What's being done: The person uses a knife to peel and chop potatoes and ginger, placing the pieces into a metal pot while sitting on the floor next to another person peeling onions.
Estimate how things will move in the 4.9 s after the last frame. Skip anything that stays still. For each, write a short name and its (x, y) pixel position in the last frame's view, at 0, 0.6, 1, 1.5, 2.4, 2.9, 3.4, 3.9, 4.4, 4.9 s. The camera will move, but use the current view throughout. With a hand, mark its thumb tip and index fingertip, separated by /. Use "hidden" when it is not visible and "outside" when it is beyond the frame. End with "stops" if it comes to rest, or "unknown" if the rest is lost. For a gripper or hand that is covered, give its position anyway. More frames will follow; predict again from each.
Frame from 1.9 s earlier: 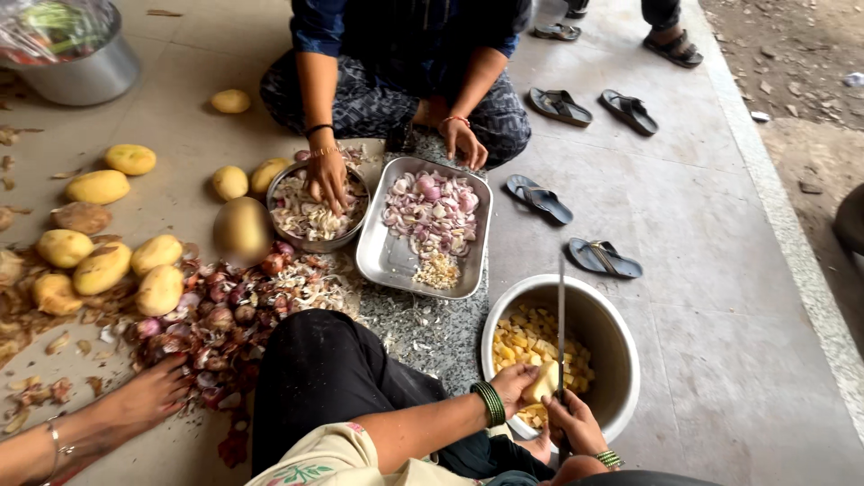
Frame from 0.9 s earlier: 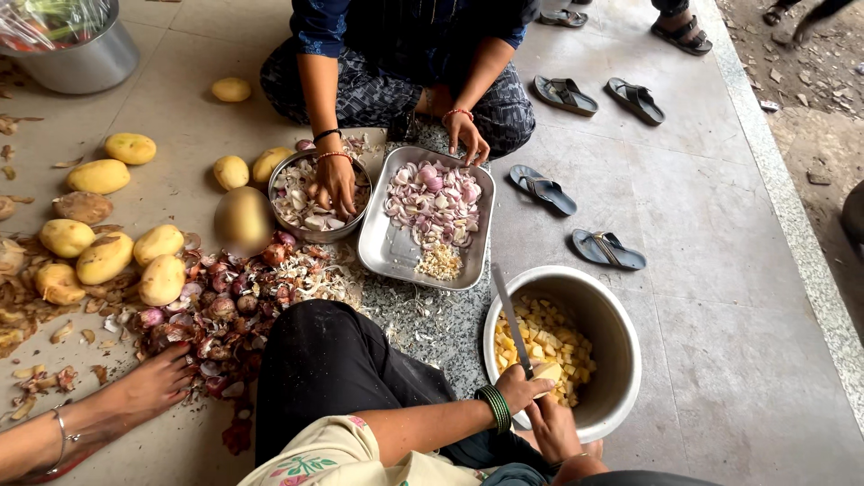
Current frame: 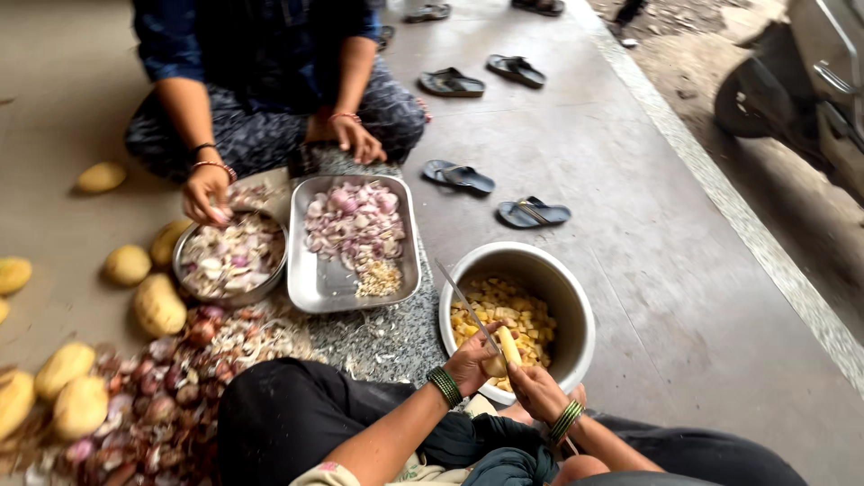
long knife: (479, 324) (514, 316) (511, 317) (521, 313) (519, 319) (524, 321) (506, 317) (520, 318) (509, 322) (540, 315)
peeled potato: (504, 351) (506, 359) (499, 359) (503, 358) (507, 366) (502, 367) (498, 368) (503, 367) (502, 369) (504, 347)
left hand: (497, 348)/(504, 324) (505, 347)/(508, 340) (505, 344)/(511, 340) (503, 351)/(511, 344) (508, 352)/(519, 348) (507, 347)/(516, 344) (510, 345)/(516, 341) (512, 345)/(517, 341) (513, 347)/(516, 343) (498, 340)/(501, 326)
right hand: (512, 364)/(522, 393) (517, 366)/(516, 355) (519, 360)/(519, 357) (517, 360)/(525, 365) (514, 360)/(513, 356) (515, 358)/(520, 363) (514, 350)/(519, 370) (515, 355)/(521, 361) (518, 349)/(514, 368) (544, 328)/(544, 354)

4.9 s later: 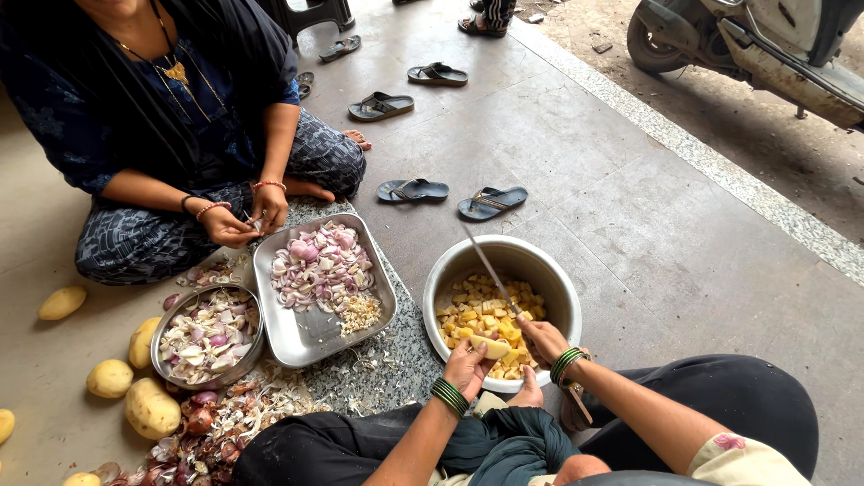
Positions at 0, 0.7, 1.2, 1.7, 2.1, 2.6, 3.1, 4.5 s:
long knife: (512, 305) (490, 318) (480, 320) (465, 332) (502, 359) (495, 330) (494, 320) (482, 329)
left hand: (481, 343)/(481, 329) (492, 345)/(500, 336) (495, 343)/(502, 333) (483, 336)/(485, 311) (480, 349)/(485, 327) (477, 346)/(473, 329) (482, 348)/(477, 334) (484, 346)/(487, 336)
right hand: (520, 316)/(529, 340) (488, 382)/(505, 350) (486, 379)/(502, 350) (486, 365)/(488, 368) (501, 348)/(520, 369) (508, 328)/(525, 361) (495, 354)/(501, 347) (495, 350)/(498, 368)

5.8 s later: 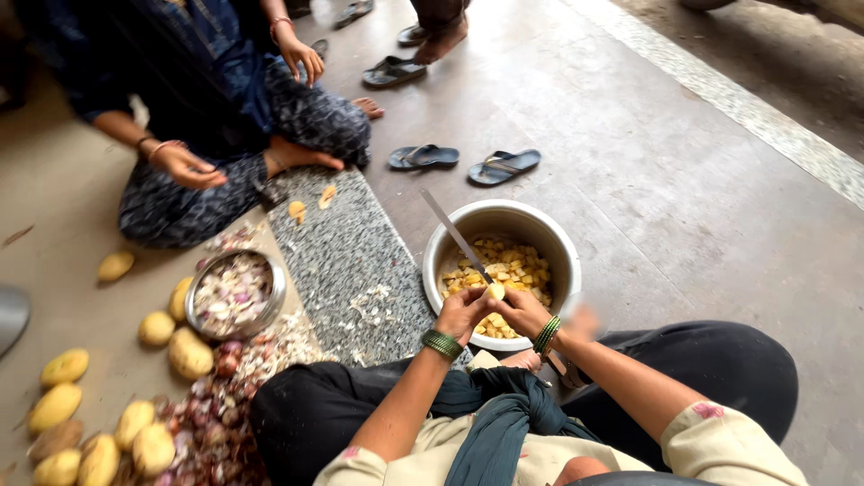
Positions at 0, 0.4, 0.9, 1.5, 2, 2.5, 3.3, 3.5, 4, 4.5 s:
long knife: (482, 271) (518, 320) (555, 236) (552, 208) (549, 177) (473, 205) (545, 189) (536, 236) (511, 198) (519, 189)
large metal pot of chopped potatoes: (501, 274) (501, 274) (492, 276) (485, 292) (456, 258) (385, 289) (366, 290) stops
large peeled potato: (153, 450) (153, 450) (153, 450) (153, 450) (153, 450) (153, 450) (153, 450) (127, 449) hidden hidden
left hand: (485, 296)/(488, 289) (494, 288)/(494, 282) (422, 307)/(404, 302) (437, 314)/(427, 310) (381, 293)/(378, 284) (302, 299)/(275, 296) (215, 314)/(201, 314) (238, 293)/(224, 292) (238, 286)/(227, 289) (240, 261)/(240, 265)
right hand: (490, 304)/(492, 303) (501, 283)/(515, 311) (535, 255)/(558, 250) (515, 242)/(534, 242) (511, 196)/(519, 200) (467, 231)/(473, 235) (538, 235)/(544, 239) (530, 240)/(537, 251) (524, 227)/(525, 230) (535, 211)/(531, 220)

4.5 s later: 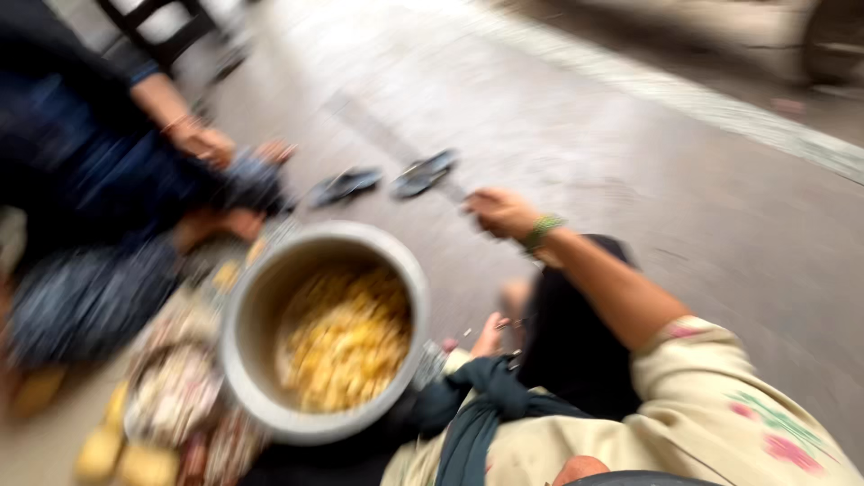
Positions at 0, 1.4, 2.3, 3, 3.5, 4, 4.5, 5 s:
long knife: (445, 186) (306, 343) (304, 341) (326, 334) (326, 328) (318, 332) (321, 308) (441, 218)
large peeled potato: hidden (300, 406) (288, 431) (235, 395) (260, 356) (284, 353) (290, 346) (319, 358)
left hand: (184, 357)/(186, 360) (337, 373)/(338, 341) (348, 342)/(345, 329) (308, 367)/(285, 330) (338, 349)/(280, 323) (333, 348)/(304, 319) (349, 350)/(306, 314) (363, 367)/(333, 321)
right hand: (467, 202)/(467, 212) (372, 389)/(348, 336) (379, 354)/(370, 333) (364, 344)/(385, 350) (348, 323)/(381, 340) (335, 314)/(373, 336) (355, 333)/(350, 321) (445, 221)/(447, 214)

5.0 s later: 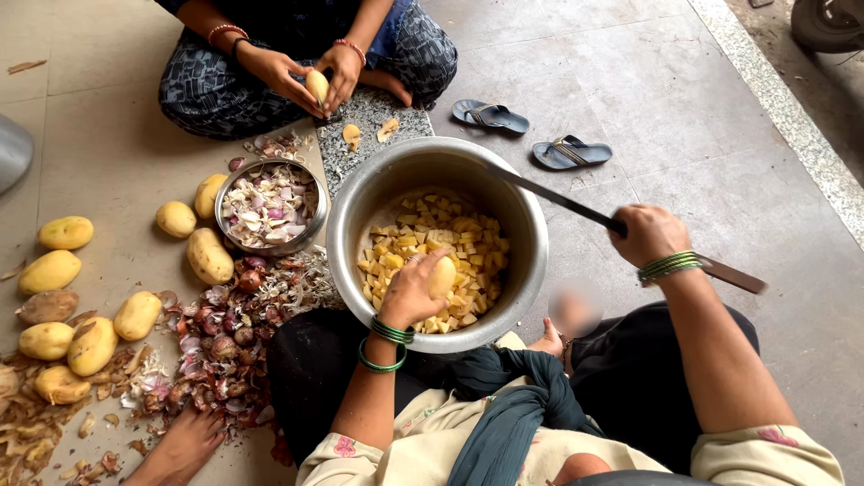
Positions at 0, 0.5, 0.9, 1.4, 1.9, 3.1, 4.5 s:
long knife: (607, 223) (586, 233) (489, 237) (459, 239) (455, 262) (473, 237) (411, 290)
large peeled potato: (439, 277) (429, 270) (449, 274) (471, 296) (473, 305) (469, 291) (451, 280)
left hand: (446, 303)/(448, 246) (442, 296)/(433, 243) (441, 260)/(446, 242) (464, 271)/(473, 261) (468, 278)/(479, 275) (490, 312)/(469, 258) (433, 287)/(421, 250)
right hand: (609, 229)/(615, 224) (597, 250)/(603, 239) (511, 290)/(517, 261) (495, 328)/(489, 252) (501, 327)/(486, 271) (502, 323)/(513, 287) (459, 312)/(463, 314)

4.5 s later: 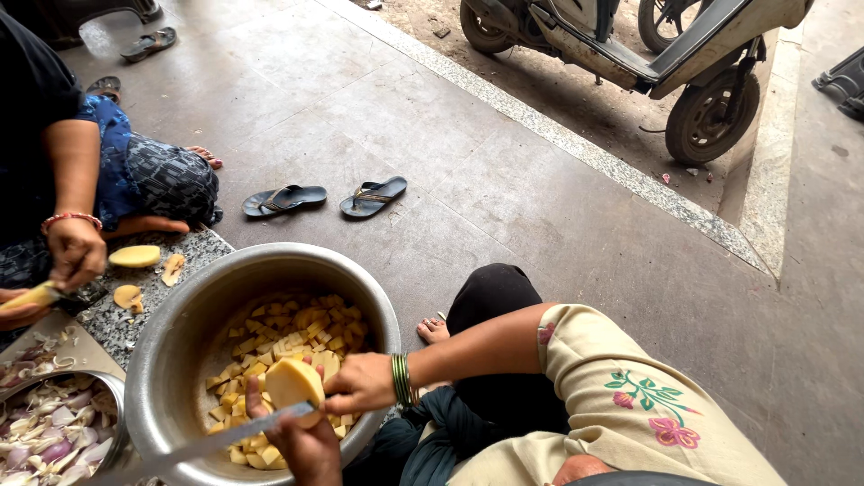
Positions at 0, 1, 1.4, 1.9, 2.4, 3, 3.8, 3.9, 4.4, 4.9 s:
long knife: (263, 424) (271, 359) (267, 351) (280, 340) (295, 357) (289, 352) (278, 368) (278, 369) (280, 362) (276, 386)
large peeled potato: (294, 389) (295, 425) (297, 433) (294, 428) (294, 432) (303, 429) (312, 435) (313, 433) (311, 431) (322, 431)
left hand: (272, 413)/(249, 378) (281, 399)/(278, 385) (283, 403)/(281, 385) (280, 400)/(281, 382) (279, 400)/(279, 386) (282, 399)/(285, 380) (294, 403)/(300, 387) (297, 402)/(301, 387) (294, 399)/(294, 390) (310, 390)/(303, 393)
right hand: (323, 411)/(334, 406) (296, 393)/(296, 384) (301, 369)/(314, 378) (305, 351)/(321, 370) (301, 375)/(318, 383) (302, 382)/(313, 371) (303, 401)/(311, 391) (304, 397)/(314, 393) (304, 394)/(308, 381) (309, 377)/(328, 400)

